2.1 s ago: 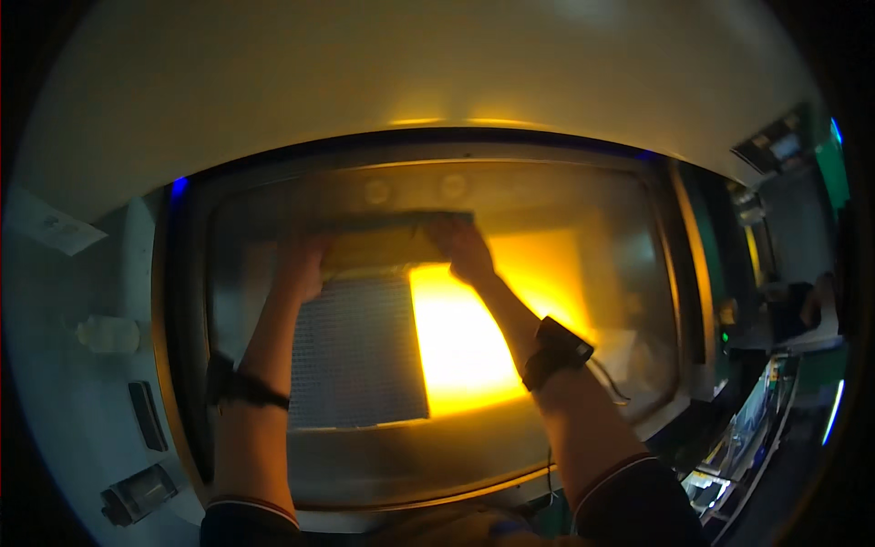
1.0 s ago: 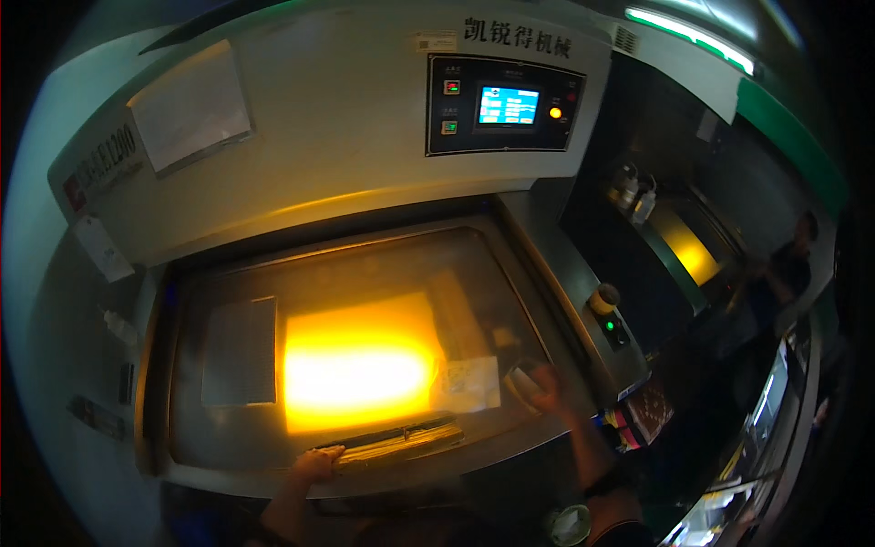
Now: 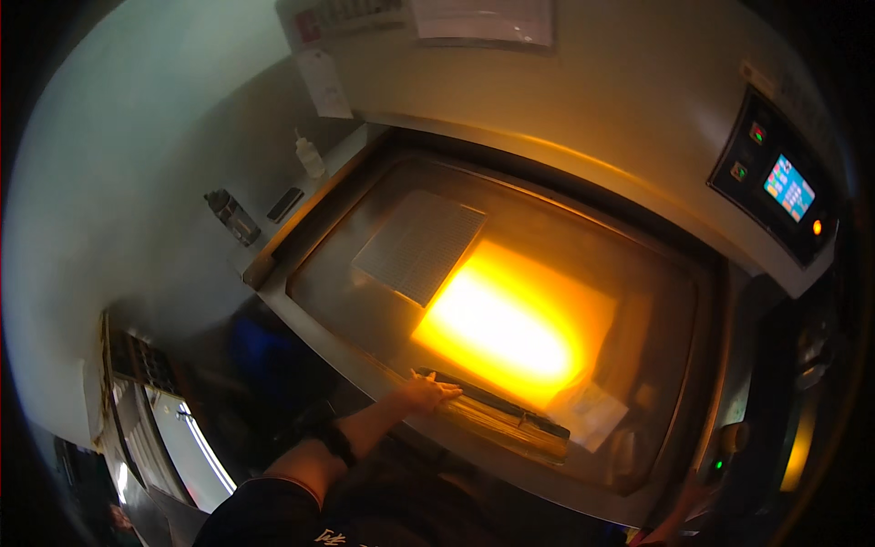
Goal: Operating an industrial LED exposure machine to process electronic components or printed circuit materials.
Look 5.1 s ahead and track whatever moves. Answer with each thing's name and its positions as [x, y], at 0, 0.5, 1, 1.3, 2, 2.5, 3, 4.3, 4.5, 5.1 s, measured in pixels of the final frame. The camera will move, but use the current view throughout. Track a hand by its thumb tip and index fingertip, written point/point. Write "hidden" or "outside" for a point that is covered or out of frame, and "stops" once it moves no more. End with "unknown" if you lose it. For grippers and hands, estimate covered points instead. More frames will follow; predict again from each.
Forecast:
yellow squeegee with dark grip: [495, 414] [412, 388] [473, 205] [490, 281] [420, 389] [469, 402] stops
exposure frame lid with clear film and black handle: [506, 315] [506, 315] [506, 315] [506, 315] [506, 315] [506, 315] [506, 315] [408, 237] [409, 227] [403, 129]
left hand: [433, 414]/[462, 392] [365, 375]/[388, 360] [427, 236]/[435, 227] [435, 283]/[452, 277] [398, 388]/[419, 370] [355, 449]/[353, 434] [321, 414]/[341, 396] [374, 295]/[371, 274] [354, 276]/[347, 256] [359, 291]/[369, 286]
right hand: [697, 471]/[721, 481] [532, 480]/[563, 466] [409, 504]/[440, 523] [441, 452]/[484, 457] [479, 421]/[471, 400] [516, 435]/[511, 417] [479, 329]/[493, 300] [322, 349]/[345, 388] [285, 305]/[331, 338] [453, 342]/[507, 344]

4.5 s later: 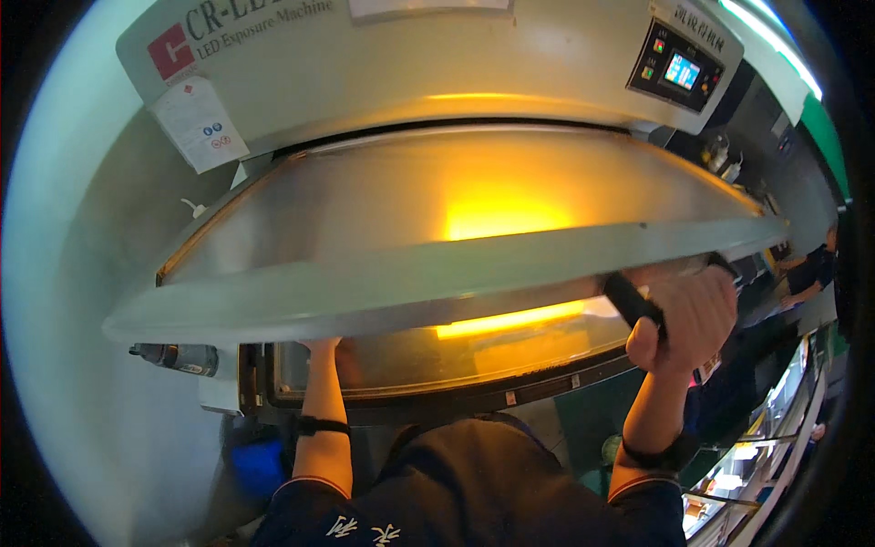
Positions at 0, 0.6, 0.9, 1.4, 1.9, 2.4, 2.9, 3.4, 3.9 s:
grey circuit panel with dashed pattern: hidden [422, 251] [458, 344] outside outside outside outside stops
dark glossy panel: hidden hidden hidden outside outside outside [572, 538] [441, 264] [410, 245]
exposure frame lid with clear film and black handle: [451, 219] [385, 120] stops
left hand: [336, 320]/[314, 306] [397, 322]/[399, 310] [382, 380]/[394, 374] [391, 398]/[394, 403] [458, 542]/[461, 538] outside [521, 456]/[531, 451] [438, 333]/[436, 326] [429, 341]/[422, 313]
right hand: [638, 308]/[656, 303] [606, 276]/[653, 246] [520, 435]/[519, 432] outside outside outside outside [480, 490]/[486, 477] [654, 285]/[682, 234]

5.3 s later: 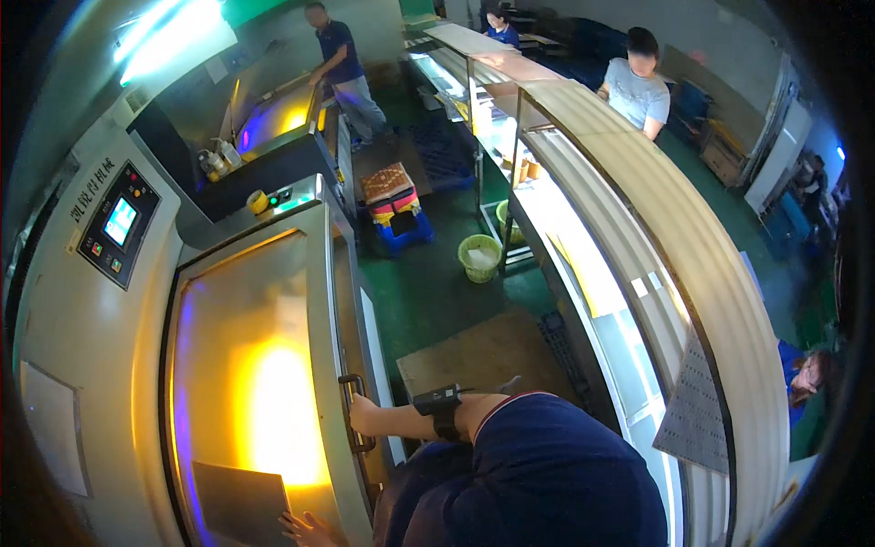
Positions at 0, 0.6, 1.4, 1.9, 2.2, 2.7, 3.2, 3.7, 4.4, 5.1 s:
yellow squeegee with dark grip: [336, 398] [336, 398] [336, 398] [336, 398] [336, 398] [336, 398] [336, 398] [350, 429] [325, 449] [227, 491]
exposure frame lid with clear film and black handle: [253, 390] [267, 427] [268, 456] [270, 456] [274, 457] [272, 447] stops
left hand: [300, 510]/[285, 512] [312, 524]/[293, 523] outside outside outside [292, 481]/[284, 504] [302, 492]/[286, 516] [295, 476]/[282, 501] [367, 492]/[336, 484] [234, 532]/[220, 516]
right hand: [371, 429]/[367, 424] [395, 418]/[391, 411] [399, 395]/[392, 381] [401, 391]/[396, 386] [399, 393]/[393, 387] [397, 409]/[384, 412] [386, 355]/[380, 350] [401, 347]/[394, 345] [329, 383]/[315, 400] [219, 446]/[211, 461]

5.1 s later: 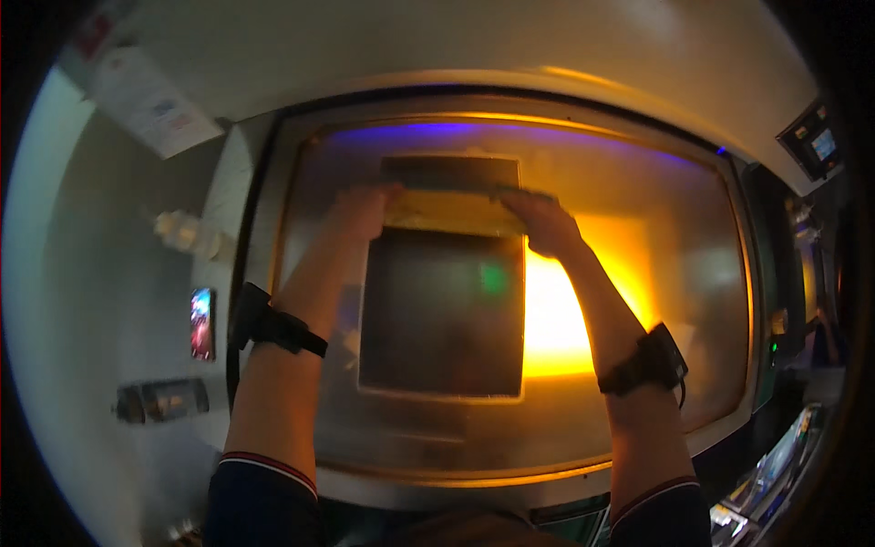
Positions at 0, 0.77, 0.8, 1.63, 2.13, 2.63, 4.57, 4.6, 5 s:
yellow squeegee with dark grip: [448, 209] [416, 244] [426, 257] [478, 313] [464, 134] [496, 389] [533, 234] [541, 255] [524, 433]
left hand: [372, 212]/[398, 187] [363, 244]/[367, 215] [367, 265]/[370, 241] [402, 346]/[428, 311] [401, 150]/[419, 127] [428, 404]/[440, 368] [447, 277]/[459, 236] [452, 292]/[470, 254] [471, 445]/[498, 410]
right hand: [533, 227]/[504, 200] [498, 256]/[479, 224] [497, 282]/[481, 251] [556, 328]/[540, 312] [538, 157]/[518, 122] [576, 390]/[566, 368] [582, 473]/[617, 437] [584, 470]/[620, 434] [588, 451]/[580, 418]

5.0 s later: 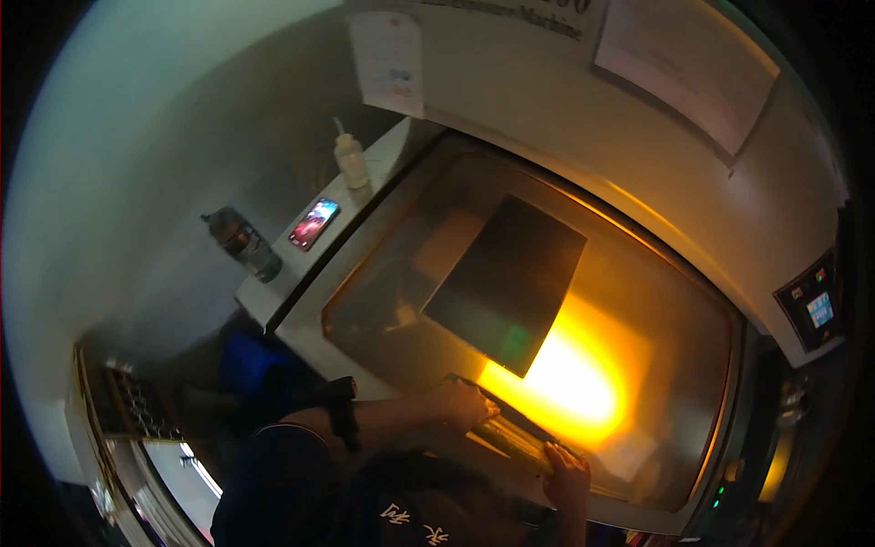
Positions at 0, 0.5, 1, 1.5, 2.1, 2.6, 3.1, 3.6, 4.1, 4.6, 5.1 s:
yellow squeegee with dark grip: [509, 431] [527, 451] [517, 441] [510, 441] hidden hidden hidden hidden hidden hidden hidden
small fine-grid circuit panel: hidden hidden hidden hidden [485, 288] [495, 335] [503, 375] [470, 488] outside outside outside
left hand: [465, 422]/[497, 409] [471, 462]/[504, 435] [402, 476]/[403, 450] [384, 431]/[391, 406] [355, 433]/[375, 413] [269, 349]/[344, 284] [241, 215]/[317, 183] [328, 231]/[389, 201] [447, 533]/[471, 513] outside outside
right hand: [542, 481]/[551, 446] [559, 486]/[560, 462] [545, 459]/[553, 443] [538, 402]/[565, 392] [489, 493]/[508, 504] [452, 399]/[465, 393] [535, 399]/[558, 406] [432, 521]/[432, 515] outside outside outside

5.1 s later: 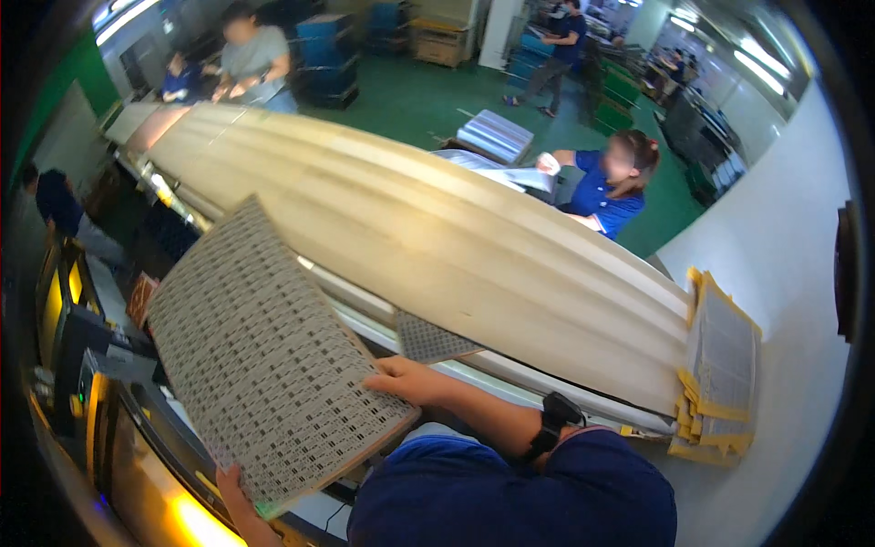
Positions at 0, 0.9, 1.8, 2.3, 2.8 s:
large patterned circuit panel: [267, 362] outside outside outside outside
left hand: [227, 467]/[227, 454] outside [285, 539]/outside outside outside
right hand: [363, 386]/[356, 381] [243, 522]/[233, 517] [182, 531]/[171, 532] [264, 475]/[257, 470] [272, 486]/[264, 476]

